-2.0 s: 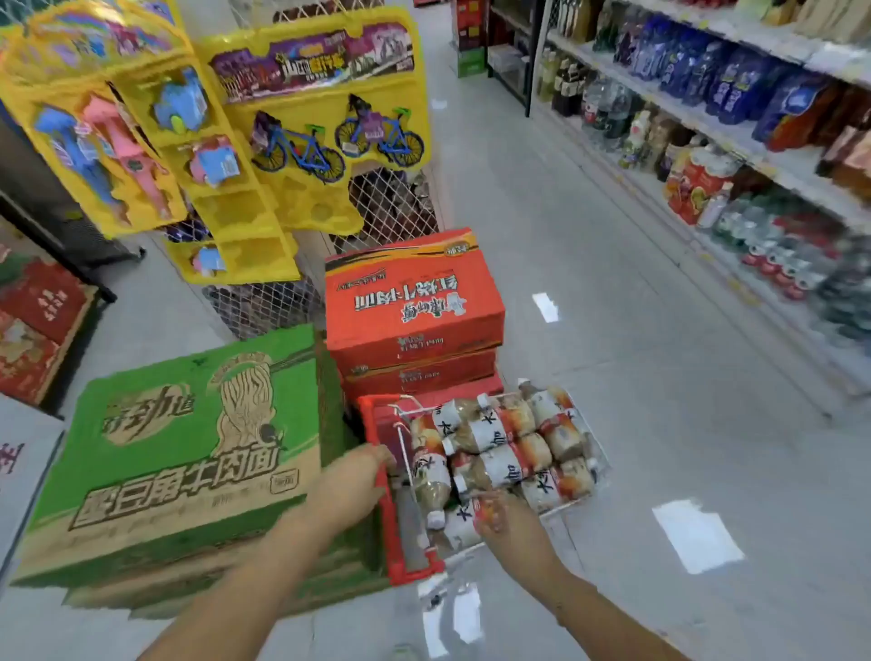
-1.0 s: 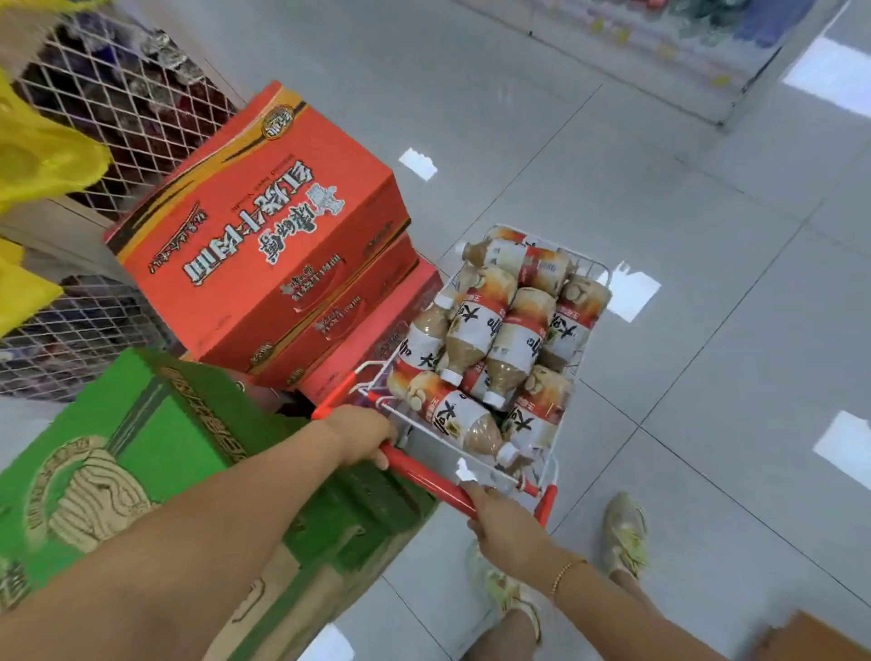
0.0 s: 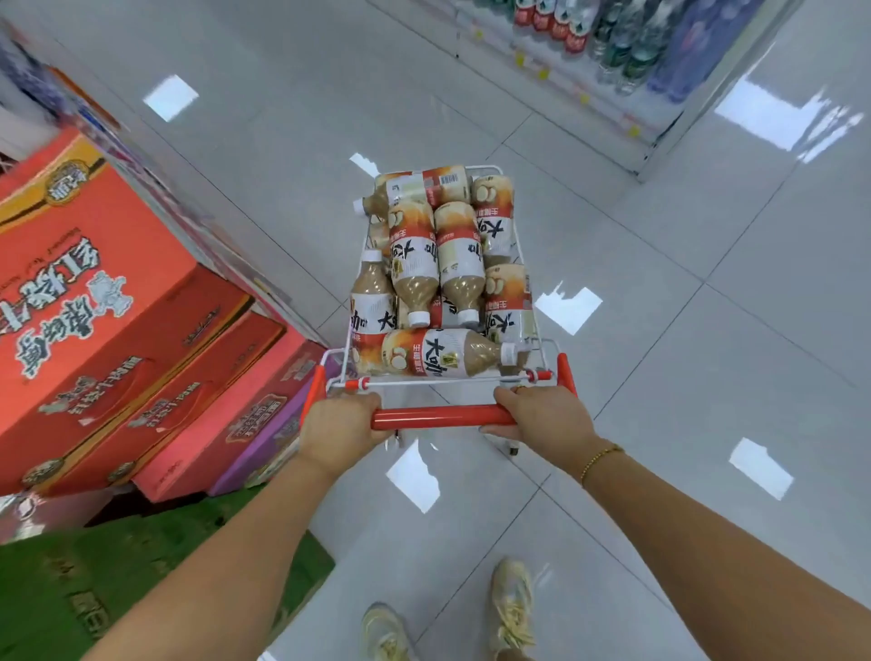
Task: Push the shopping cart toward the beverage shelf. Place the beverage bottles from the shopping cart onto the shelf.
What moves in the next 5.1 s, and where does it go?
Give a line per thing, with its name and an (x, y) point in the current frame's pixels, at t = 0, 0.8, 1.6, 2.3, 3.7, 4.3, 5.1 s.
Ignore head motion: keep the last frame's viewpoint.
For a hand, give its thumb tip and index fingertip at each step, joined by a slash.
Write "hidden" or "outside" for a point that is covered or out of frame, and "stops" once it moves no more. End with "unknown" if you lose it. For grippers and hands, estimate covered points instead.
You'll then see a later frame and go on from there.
small shopping cart with red handle: (440, 307) (374, 59) outside outside outside outside outside
coconut latte bottle with white cap: (442, 353) (374, 74) outside outside outside outside outside
coconut latte bottle with white cap: (414, 259) (343, 10) outside outside outside outside outside
coconut latte bottle with white cap: (460, 259) (383, 22) outside outside outside outside outside
coconut latte bottle with white cap: (372, 313) (315, 57) outside outside outside outside outside
coconut latte bottle with white cap: (509, 311) (434, 70) outside outside outside outside outside
coconut latte bottle with white cap: (419, 188) outside outside outside outside outside outside
coconut latte bottle with white cap: (494, 218) outside outside outside outside outside outside
left hand: (394, 420)/(373, 415) (363, 141)/(336, 148) outside/(233, 9) outside outside outside outside
right hand: (479, 424)/(500, 401) (415, 128)/(439, 121) outside outside outside outside outside

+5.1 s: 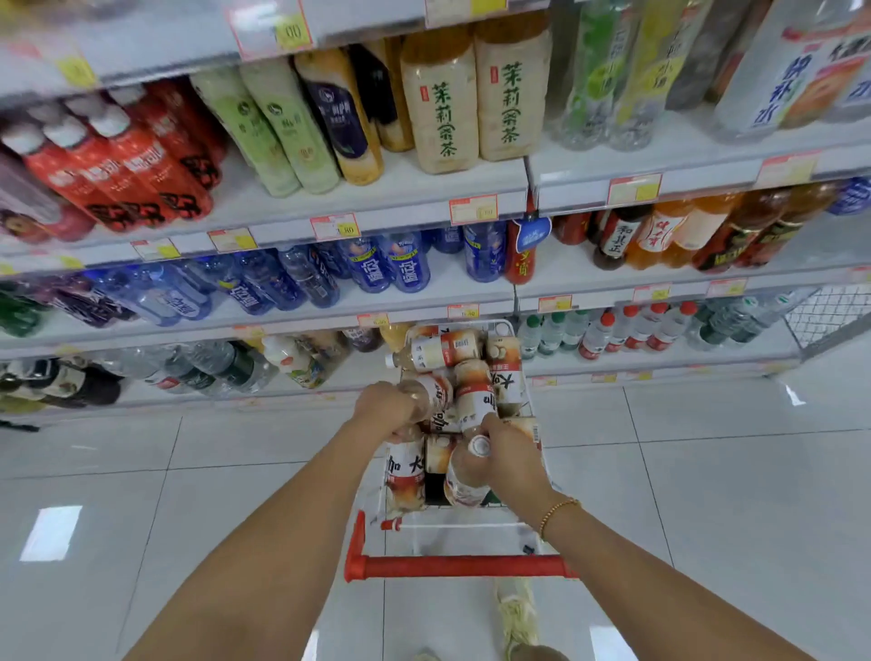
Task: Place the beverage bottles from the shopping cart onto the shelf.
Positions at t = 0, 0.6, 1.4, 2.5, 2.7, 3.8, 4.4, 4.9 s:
coconut latte bottle with white cap: (468, 470) (339, 169) outside outside outside outside stops
coconut latte bottle with white cap: (425, 397) (180, 178) outside outside outside stops
left hand: (410, 409)/(401, 416) (124, 89)/(94, 85) outside outside outside outside (379, 326)/(381, 326) (414, 411)/(404, 409)
right hand: (462, 450)/(479, 441) (382, 133)/(409, 110) outside outside outside outside (454, 320)/(471, 321) (476, 444)/(482, 455)

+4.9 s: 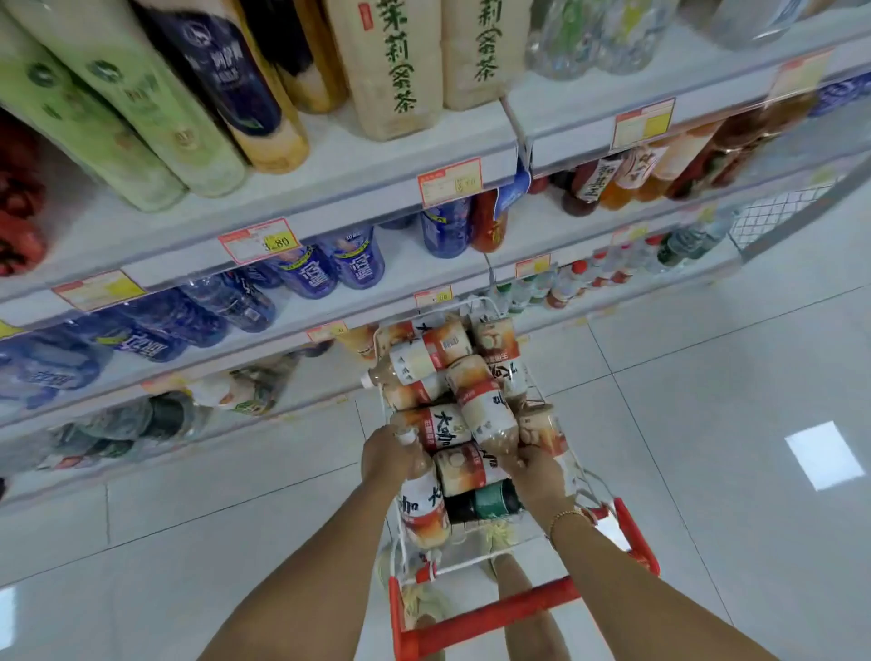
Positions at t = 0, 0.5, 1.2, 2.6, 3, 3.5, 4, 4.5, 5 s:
coconut latte bottle with white cap: (483, 405) (505, 413) hidden outside outside outside outside stops
coconut latte bottle with white cap: (422, 497) (389, 478) hidden hidden hidden hidden hidden outside outside
left hand: (419, 439)/(403, 436) (377, 458)/(372, 434) unknown
right hand: (500, 457)/(507, 464) (530, 402)/(550, 407) unknown

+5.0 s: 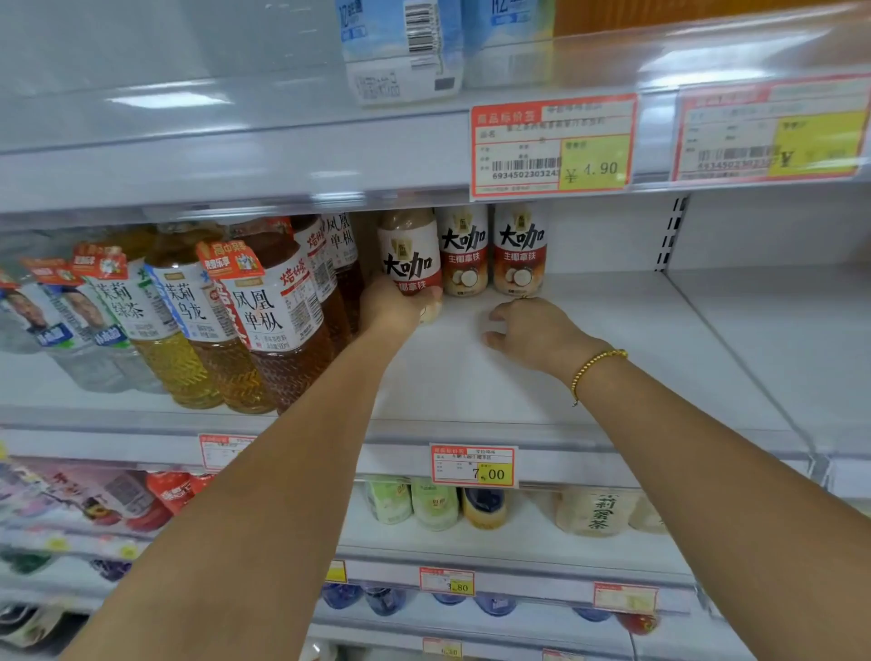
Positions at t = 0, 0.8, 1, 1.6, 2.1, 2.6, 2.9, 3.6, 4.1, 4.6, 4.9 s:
coconut latte bottle with white cap: hidden hidden outside outside outside outside outside outside outside outside (659, 391)
coconut latte bottle with white cap: hidden hidden outside outside outside outside outside outside outside (464, 546) (486, 343)
left hand: (440, 287)/(404, 277) (437, 299)/(415, 299) (486, 480)/(470, 534) outside outside outside outside outside outside (487, 471)/(447, 365) (518, 286)/(494, 245)
right hand: (483, 327)/(495, 314) (527, 347)/(531, 341) (605, 451)/(637, 497) outside outside outside outside outside outside outside (702, 364)/(724, 312)

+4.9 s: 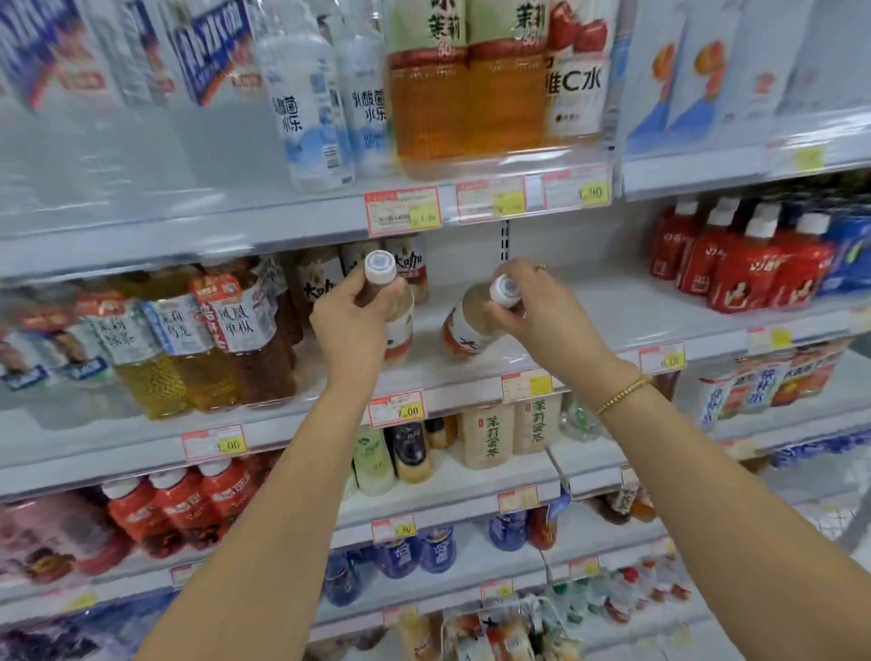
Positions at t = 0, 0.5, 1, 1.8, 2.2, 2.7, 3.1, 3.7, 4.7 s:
coconut latte bottle with white cap: (476, 320) (449, 302) (426, 290) (411, 286) stops
coconut latte bottle with white cap: (389, 311) (387, 309) (377, 293) (367, 290) (365, 286) stops
coconut latte bottle with white cap: (489, 653) (489, 653) (489, 653) (489, 653) (489, 653) (489, 653) (489, 653) (487, 651) (470, 612)
coconut latte bottle with white cap: outside outside outside outside outside outside outside outside (594, 640)
left hand: (400, 278)/(385, 260) (405, 303)/(368, 264) (397, 317)/(377, 331) (381, 304)/(362, 323) (379, 309)/(363, 324) (452, 535)/(440, 565) outside outside (479, 608)/(478, 592)
right hand: (489, 302)/(495, 278) (426, 277)/(441, 252) (415, 317)/(432, 289) (407, 305)/(422, 284) (399, 305)/(428, 288) (495, 494)/(510, 505) outside outside (602, 634)/(630, 618)

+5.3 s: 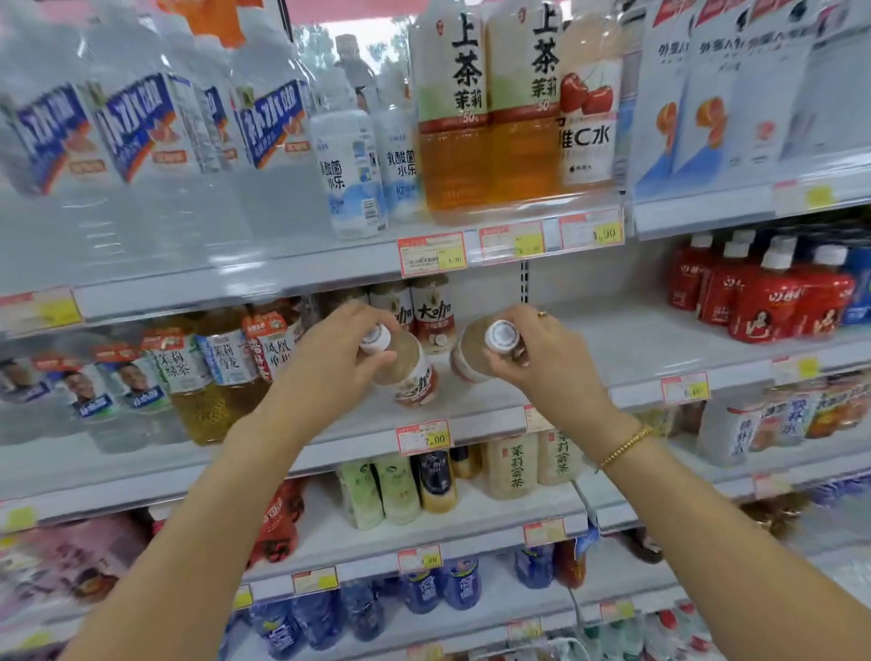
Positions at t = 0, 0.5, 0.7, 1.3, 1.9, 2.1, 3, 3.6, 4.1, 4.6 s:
coconut latte bottle with white cap: (400, 363) (383, 354) (380, 353) (355, 341) (346, 337) (347, 337) (348, 351) stops
coconut latte bottle with white cap: (483, 349) (438, 348) (429, 346) (403, 334) (395, 330) (394, 330) (394, 343) stops
left hand: (391, 351)/(400, 330) (384, 315)/(377, 296) (403, 340)/(365, 306) (386, 367)/(344, 362) (368, 361)/(338, 363) (369, 361)/(339, 362) (487, 620)/(483, 643) outside outside outside/(504, 657)
right hand: (483, 358)/(499, 334) (425, 301)/(422, 295) (410, 320)/(413, 291) (391, 376)/(415, 348) (385, 365)/(413, 345) (383, 365)/(411, 346) (542, 587)/(552, 596) outside outside outside

